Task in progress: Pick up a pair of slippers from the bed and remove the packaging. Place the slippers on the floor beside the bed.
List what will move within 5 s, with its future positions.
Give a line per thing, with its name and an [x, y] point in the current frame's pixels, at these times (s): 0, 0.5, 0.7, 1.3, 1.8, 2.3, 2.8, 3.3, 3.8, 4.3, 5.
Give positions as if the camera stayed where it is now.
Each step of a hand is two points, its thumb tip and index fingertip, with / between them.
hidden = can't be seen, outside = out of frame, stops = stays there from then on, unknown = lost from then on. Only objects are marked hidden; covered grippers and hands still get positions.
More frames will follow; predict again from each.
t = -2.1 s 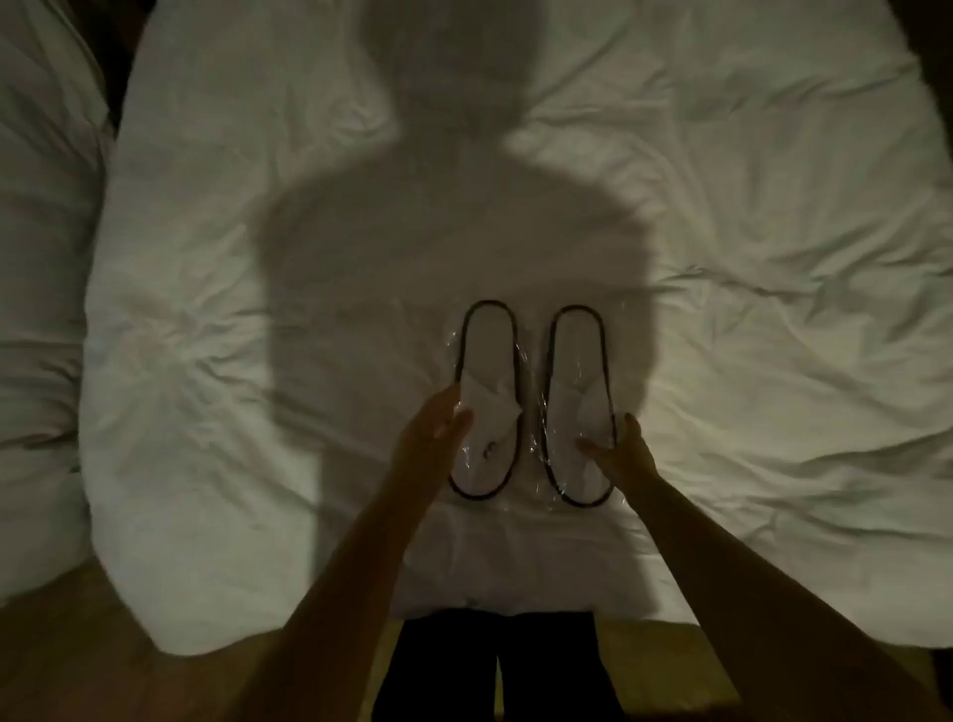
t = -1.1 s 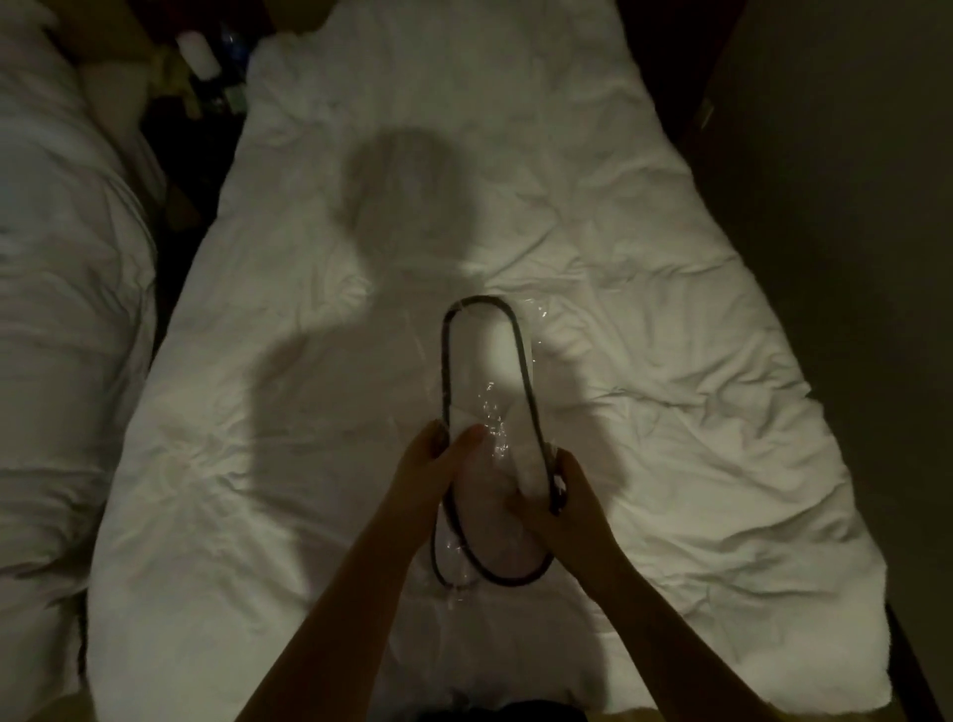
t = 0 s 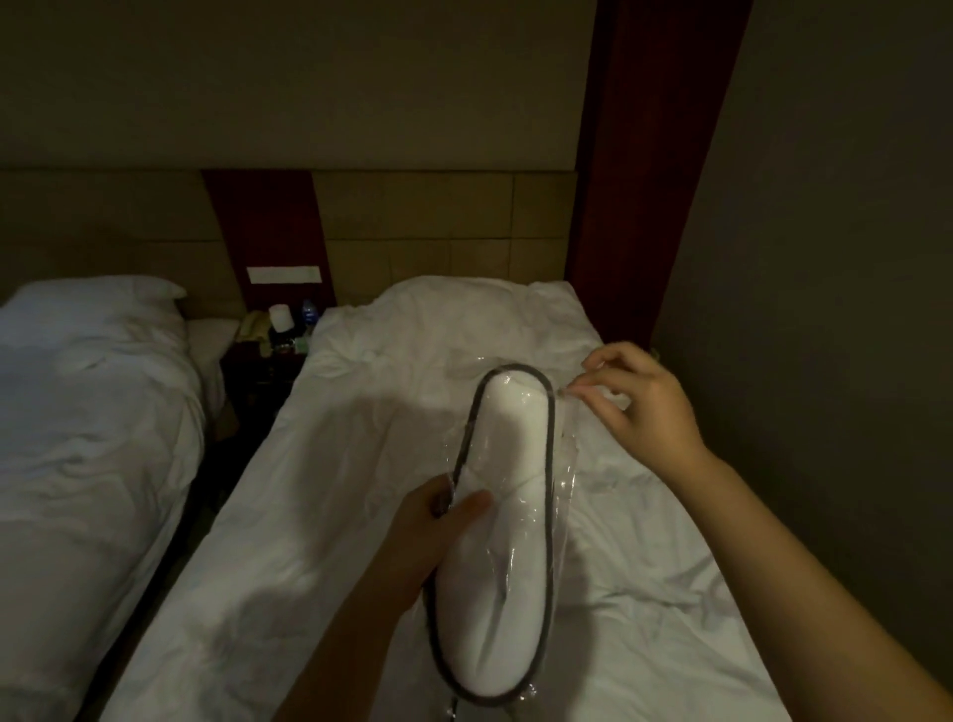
white slipper with dark trim: [499, 533] [518, 546] [521, 553] [555, 523] [578, 419] [620, 361] [625, 381] [604, 549] [602, 672] [597, 673] outside
clear plastic wrapper: [503, 530] [516, 544] [516, 554] [525, 575] [503, 592] [496, 599] [519, 632] outside outside hidden hidden
left hand: [489, 492]/[486, 486] [508, 520]/[505, 501] [514, 537]/[511, 513] [513, 580]/[508, 550] [506, 575]/[500, 544] [487, 582]/[490, 584] [491, 561]/[494, 563] [501, 607]/[505, 604] [503, 664]/[490, 657] [571, 637]/[560, 616] [780, 675]/[753, 648]
right hand: [577, 389]/[572, 383] [569, 382]/[570, 368] [567, 404]/[554, 403] [604, 387]/[592, 392] [608, 352]/[602, 340] [627, 354]/[629, 330] [638, 357]/[647, 340] [605, 520]/[606, 509] [603, 631]/[608, 625] [595, 631]/[603, 618] [852, 702]/[840, 708]

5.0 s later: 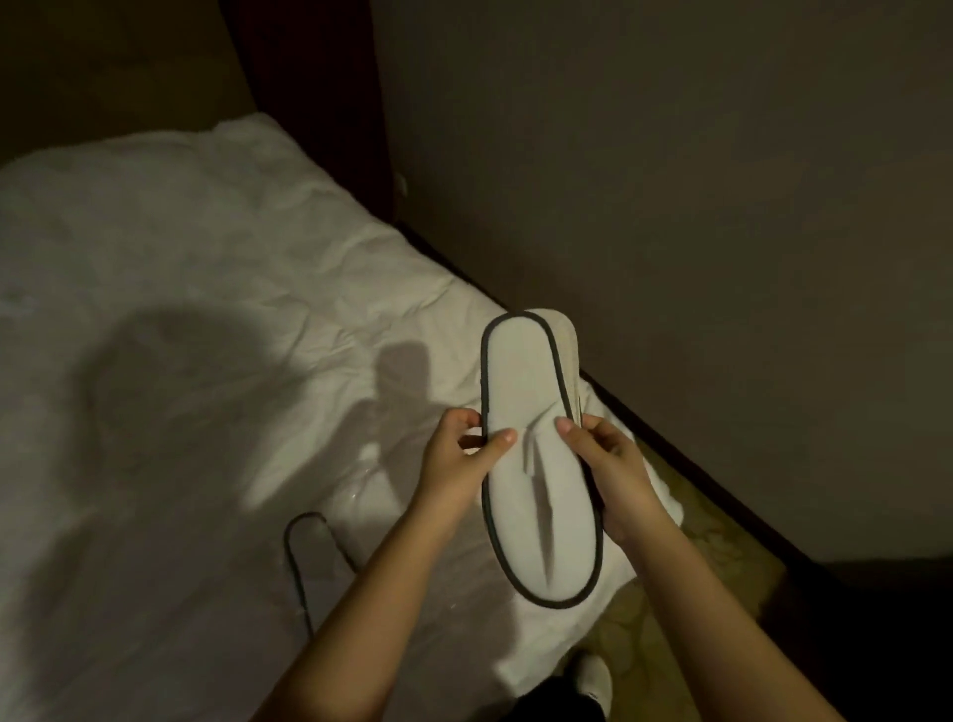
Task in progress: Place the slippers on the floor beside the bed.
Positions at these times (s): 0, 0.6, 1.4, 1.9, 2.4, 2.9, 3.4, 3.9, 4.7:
white slipper with dark trim: [538, 459] [936, 404] [763, 227] [662, 281] [616, 373] [590, 460] [572, 490] [567, 493] [565, 494]
white slipper with dark trim: [567, 357] outside [837, 229] [692, 263] [643, 353] [615, 440] [592, 472] [588, 475] [583, 479]
left hand: [512, 432]/[488, 423] [891, 364]/[864, 364] [742, 224]/[724, 214] [644, 277]/[632, 278] [607, 363]/[599, 365] [584, 449]/[572, 454] [568, 481]/[551, 485] stops
right hand: [556, 424]/[555, 430] outside/[912, 373] [848, 218]/[844, 221] [691, 255]/[683, 259] [644, 340]/[641, 341] [616, 427]/[613, 427] [595, 462]/[595, 461] [590, 464]/[600, 460] [585, 470]/[596, 457]

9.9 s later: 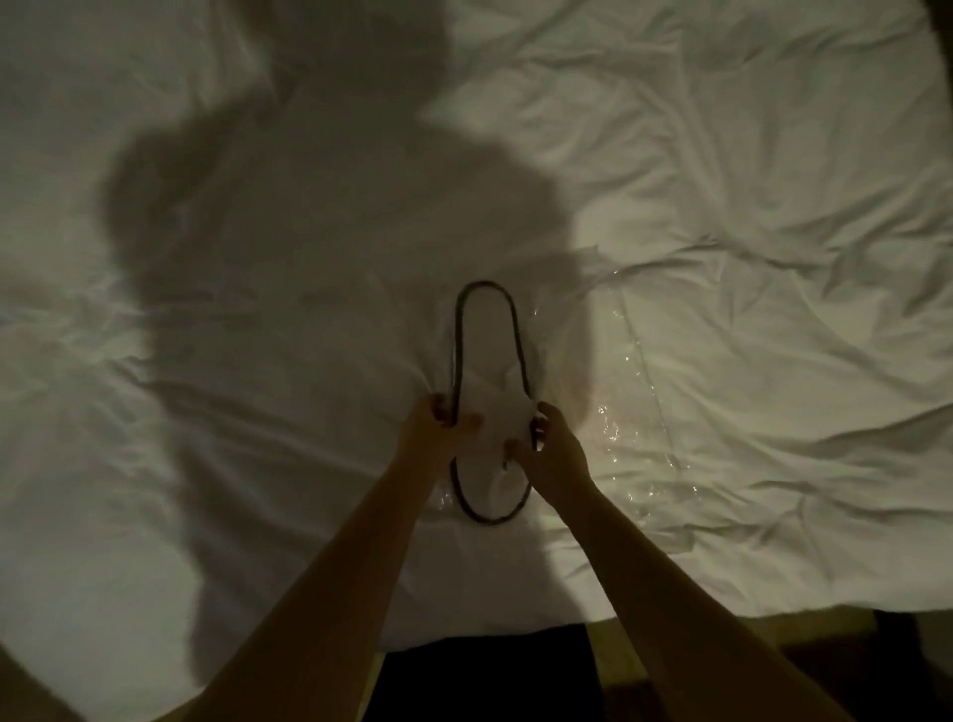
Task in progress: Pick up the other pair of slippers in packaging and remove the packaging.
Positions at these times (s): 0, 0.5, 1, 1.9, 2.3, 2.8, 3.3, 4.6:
white slipper with dark trim and logo: [491, 402] outside hidden hidden hidden hidden hidden hidden
clear plastic wrapper: [491, 402] outside hidden hidden hidden hidden [517, 379] [454, 519]
left hand: [478, 418]/[453, 402] [455, 9]/outside unknown
right hand: [507, 444]/[535, 402] [552, 80]/outside unknown

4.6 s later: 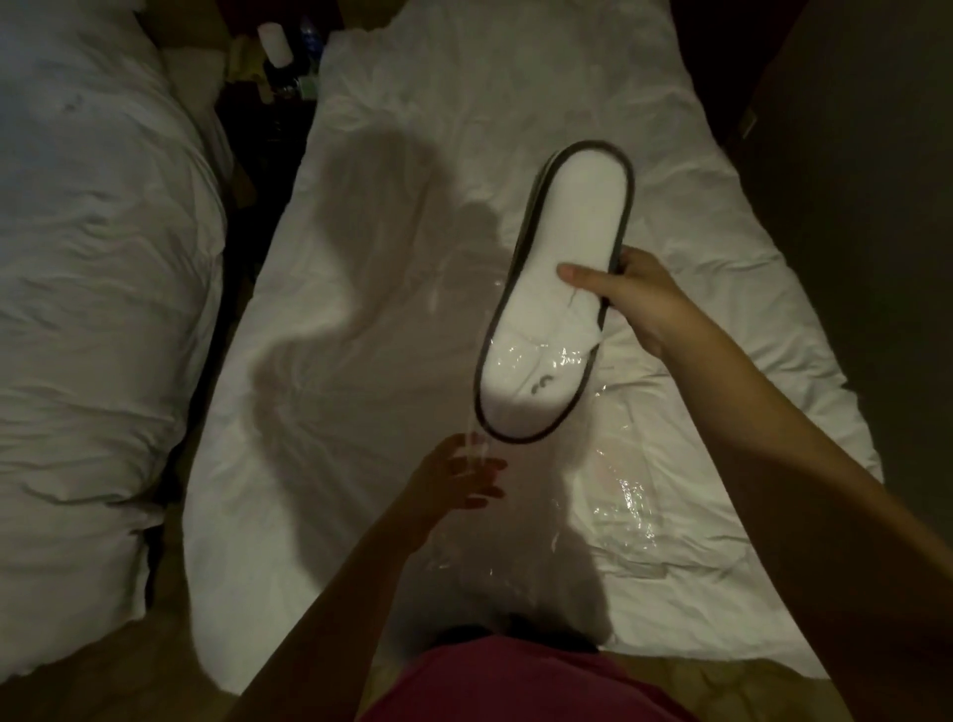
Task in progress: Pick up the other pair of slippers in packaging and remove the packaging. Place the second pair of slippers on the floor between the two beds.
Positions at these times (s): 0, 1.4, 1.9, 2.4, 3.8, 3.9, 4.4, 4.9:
white slipper with dark trim and logo: [555, 292] [583, 451] [594, 472] [563, 461] [149, 637] [133, 611] [20, 479] outside
white slipper with dark trim and logo: hidden hidden hidden hidden [53, 588] [39, 569] outside outside
clear plastic wrapper: [506, 439] [489, 457] [501, 462] stops
left hand: [497, 471]/[489, 438] [480, 456]/[473, 442] [488, 447]/[455, 436] [560, 442]/[552, 440] [73, 627]/[121, 635] [60, 608]/[121, 585] outside outside
right hand: [561, 268]/[564, 253] [582, 407]/[590, 403] [590, 430]/[602, 426] [563, 416]/[570, 406] [174, 585]/[178, 560] [168, 567]/[152, 564] [57, 438]/[31, 425] outside/[4, 396]

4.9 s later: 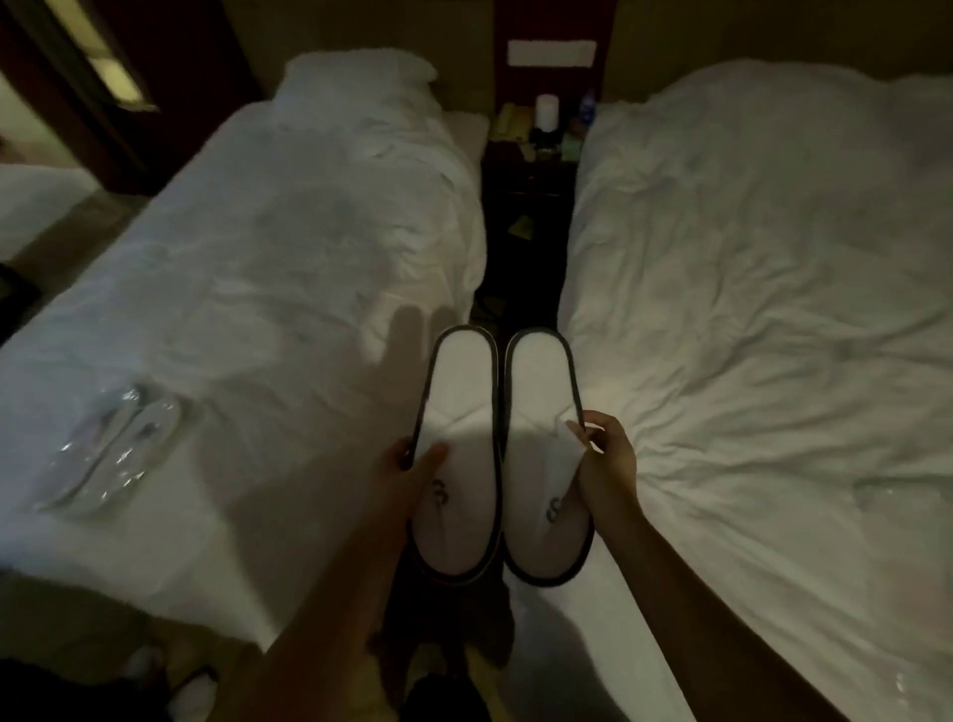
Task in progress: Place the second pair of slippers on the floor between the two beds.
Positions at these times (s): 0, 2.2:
white slipper with dark trim and logo: [457, 454] [483, 581]
left hand: [444, 443]/[442, 450] [471, 584]/[460, 575]

